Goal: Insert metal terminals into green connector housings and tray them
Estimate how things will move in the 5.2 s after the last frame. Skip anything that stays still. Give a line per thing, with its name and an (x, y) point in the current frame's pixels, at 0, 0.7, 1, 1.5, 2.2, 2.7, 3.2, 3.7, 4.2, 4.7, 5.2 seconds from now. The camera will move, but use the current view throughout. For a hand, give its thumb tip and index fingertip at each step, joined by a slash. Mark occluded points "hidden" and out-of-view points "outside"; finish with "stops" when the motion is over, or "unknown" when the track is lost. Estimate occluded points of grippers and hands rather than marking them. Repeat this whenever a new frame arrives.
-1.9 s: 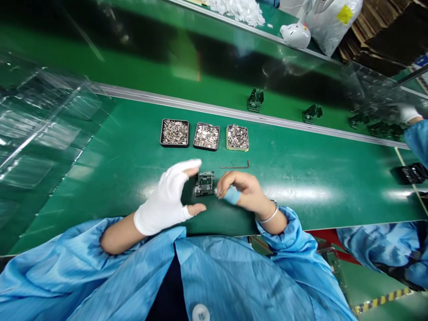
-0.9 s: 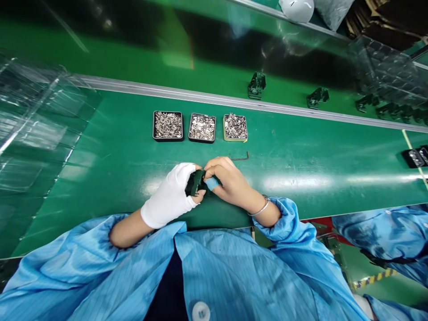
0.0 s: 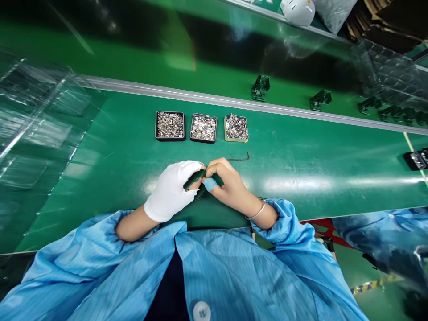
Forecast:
left hand: (200, 177)/(205, 170) (202, 180)/(201, 169) (198, 177)/(198, 176) (187, 158)/(187, 155) (184, 154)/(186, 157) (196, 182)/(190, 166) (196, 184)/(198, 169) (198, 189)/(196, 167) (192, 178)/(190, 183) (196, 185)/(192, 162) (194, 185)/(191, 168)
right hand: (212, 181)/(206, 179) (215, 180)/(199, 172) (210, 182)/(196, 175) (215, 129)/(209, 130) (192, 158)/(187, 159) (204, 171)/(204, 173) (205, 175)/(201, 177) (211, 176)/(201, 175) (207, 183)/(198, 181) (225, 163)/(219, 163) (217, 177)/(210, 177)

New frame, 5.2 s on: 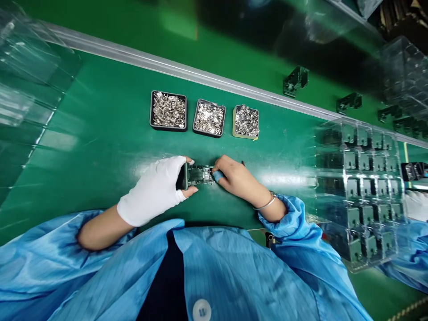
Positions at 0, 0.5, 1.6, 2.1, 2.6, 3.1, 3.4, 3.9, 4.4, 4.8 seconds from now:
green connector housing: (197, 175) (198, 175) (197, 180) (196, 177) (201, 168) (201, 167) (201, 168) (206, 170) stops
left hand: (194, 184)/(192, 164) (194, 186)/(193, 165) (195, 188)/(193, 167) (198, 187)/(193, 166) (203, 186)/(201, 155) (204, 185)/(204, 158) (204, 185)/(205, 159) (206, 172)/(205, 169) (198, 170)/(205, 159) (200, 170)/(205, 161)
right hand: (221, 176)/(213, 175) (223, 179)/(214, 178) (223, 183)/(215, 183) (222, 178)/(216, 179) (211, 185)/(207, 184) (259, 129)/(249, 123) (256, 131)/(248, 128) (226, 156)/(225, 155) (212, 167)/(207, 168) (212, 173)/(206, 171)

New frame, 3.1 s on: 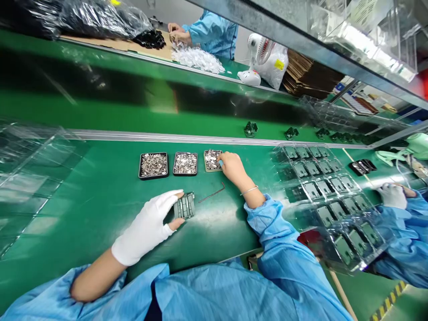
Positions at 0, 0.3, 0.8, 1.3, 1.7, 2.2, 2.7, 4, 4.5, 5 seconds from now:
green connector housing: (185, 206) (185, 207) (189, 207) (188, 209) (190, 211) (189, 213) (213, 126) stops
left hand: (185, 217)/(183, 194) (185, 217)/(184, 195) (182, 202)/(183, 201) (178, 204)/(184, 195) (180, 204)/(185, 197) (182, 201)/(184, 199) (172, 198)/(171, 187) outside unknown
right hand: (226, 163)/(218, 161) (223, 166)/(218, 165) (198, 187)/(197, 186) (189, 199)/(186, 201) (190, 205)/(185, 204) (190, 205)/(184, 205) (196, 191)/(192, 188) (221, 167)/(212, 157) (219, 176)/(213, 171) (176, 211)/(167, 178)

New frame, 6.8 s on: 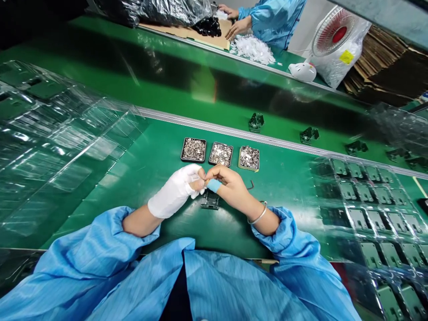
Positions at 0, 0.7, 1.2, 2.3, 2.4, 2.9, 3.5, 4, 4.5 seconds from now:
small silver metal terminal: (205, 181) (224, 187) (215, 196) hidden hidden (211, 193) hidden hidden hidden
left hand: (207, 180)/(201, 180) (210, 204)/(211, 182) (212, 206)/(212, 190) (210, 199)/(212, 189) (213, 202)/(213, 189) (210, 194)/(210, 191) (199, 177)/(199, 175) (200, 177)/(201, 178) (203, 181)/(200, 182)
right hand: (206, 182)/(206, 179) (229, 187)/(229, 190) (222, 199)/(216, 200) (223, 201)/(215, 196) (224, 199)/(216, 195) (220, 200)/(209, 193) (239, 156)/(230, 154) (232, 154)/(224, 151) (203, 180)/(204, 176)

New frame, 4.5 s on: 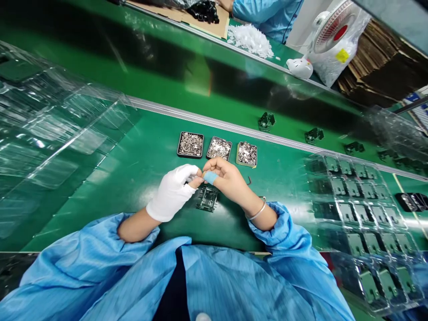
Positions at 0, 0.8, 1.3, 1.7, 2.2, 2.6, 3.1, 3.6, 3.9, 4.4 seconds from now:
green connector housing: (207, 199) (206, 195) (203, 196) (205, 199) (207, 187) (214, 181) (206, 193) (206, 193) (206, 193) (210, 187)
left hand: (202, 177)/(199, 178) (210, 202)/(211, 185) (208, 202)/(208, 185) (203, 192)/(206, 191) (208, 186)/(207, 170) (208, 191)/(211, 167) (203, 202)/(204, 180) (203, 201)/(205, 181) (203, 201)/(205, 181) (207, 205)/(206, 177)
right hand: (203, 176)/(204, 172) (222, 188)/(221, 190) (222, 196)/(212, 192) (217, 198)/(206, 194) (222, 191)/(215, 187) (240, 190)/(230, 189) (227, 195)/(218, 193) (228, 198)/(220, 197) (226, 198)/(219, 200) (221, 193)/(220, 193)

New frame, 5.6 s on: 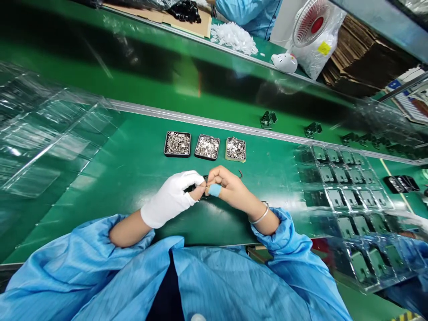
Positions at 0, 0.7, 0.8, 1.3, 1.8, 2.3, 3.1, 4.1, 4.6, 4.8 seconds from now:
green connector housing: (201, 187) (199, 188) (199, 188) (199, 188) (199, 187) (200, 189) (230, 111) stops
left hand: (205, 184)/(199, 195) (198, 182)/(202, 176) (198, 181)/(201, 175) (198, 179)/(202, 175) (198, 180)/(203, 175) (198, 179)/(198, 173) (194, 175)/(195, 177) unknown
right hand: (205, 190)/(208, 182) (205, 179)/(201, 181) (204, 179)/(200, 180) (202, 179)/(201, 182) (201, 178)/(202, 181) (202, 180)/(200, 175) (235, 101)/(234, 111) (232, 126)/(230, 128) (234, 132)/(230, 132) (236, 140)/(233, 138)

